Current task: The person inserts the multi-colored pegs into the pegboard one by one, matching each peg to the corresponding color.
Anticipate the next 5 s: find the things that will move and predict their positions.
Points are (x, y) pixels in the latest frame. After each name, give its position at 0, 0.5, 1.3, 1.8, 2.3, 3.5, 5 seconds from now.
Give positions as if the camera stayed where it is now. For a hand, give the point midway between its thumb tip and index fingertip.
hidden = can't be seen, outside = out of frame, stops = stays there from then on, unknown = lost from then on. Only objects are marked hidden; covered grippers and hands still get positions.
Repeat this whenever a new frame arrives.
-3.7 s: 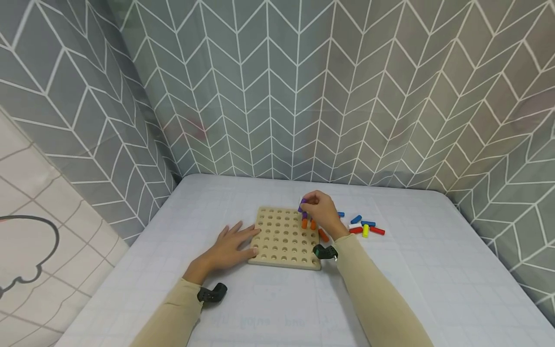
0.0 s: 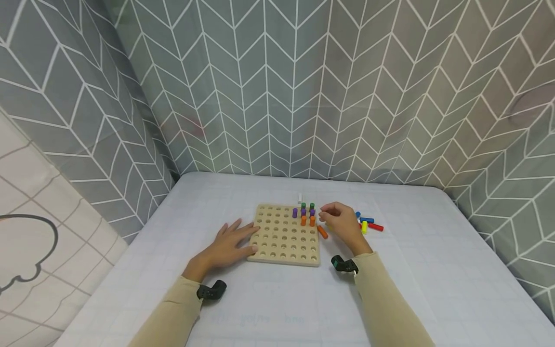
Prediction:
orange peg: (323, 231) (323, 231) (322, 231) (328, 224) (333, 215) (318, 209) (299, 207)
right hand: (320, 213) (322, 225) (320, 234) (325, 225) (331, 215) (318, 205) (298, 204)

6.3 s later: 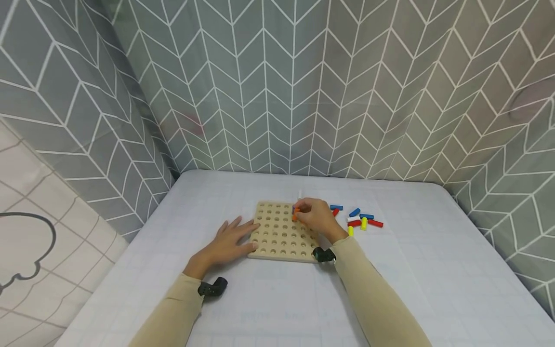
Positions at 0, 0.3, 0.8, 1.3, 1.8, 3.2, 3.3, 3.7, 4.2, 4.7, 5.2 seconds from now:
right hand: (293, 213) (293, 215) (293, 216) (293, 216) (307, 201) (367, 221) (365, 221) (363, 222) (363, 222) (363, 222) (356, 212)

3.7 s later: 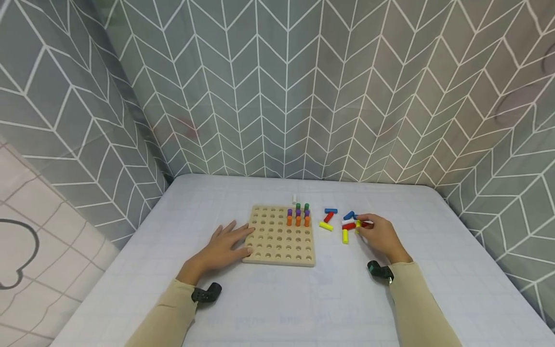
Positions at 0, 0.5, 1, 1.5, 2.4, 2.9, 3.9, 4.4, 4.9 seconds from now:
yellow peg: (358, 226) (360, 225) (358, 226) (350, 220) (321, 219) (314, 224) (310, 226) stops
right hand: (357, 225) (357, 225) (357, 224) (350, 215) (322, 217) (314, 222) (309, 224) stops

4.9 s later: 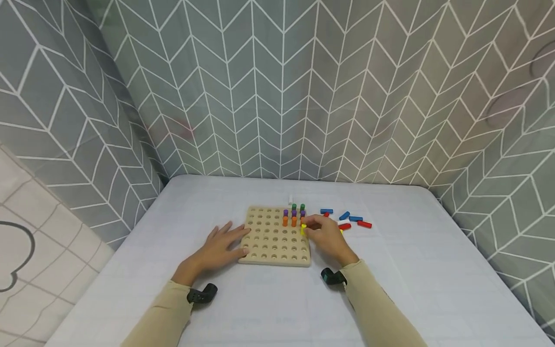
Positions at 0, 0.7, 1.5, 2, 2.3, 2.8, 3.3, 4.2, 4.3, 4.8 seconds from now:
yellow peg: (341, 237) (341, 237) (341, 237) (340, 237) (340, 237) (340, 236) (332, 229) (310, 215) (308, 216) (300, 221)
right hand: (301, 228) (334, 222) (343, 232) (339, 235) (338, 235) (338, 236) (331, 228) (310, 213) (308, 213) (299, 218)

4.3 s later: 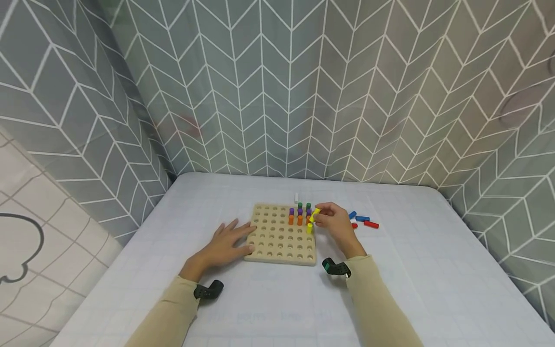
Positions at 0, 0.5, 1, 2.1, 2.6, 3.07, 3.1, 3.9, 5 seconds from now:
yellow peg: (314, 215) (306, 220) (304, 223) (302, 227) stops
right hand: (314, 212) (305, 216) (302, 222) (300, 225) (300, 227) (300, 227) (300, 228) (317, 217) (329, 223)

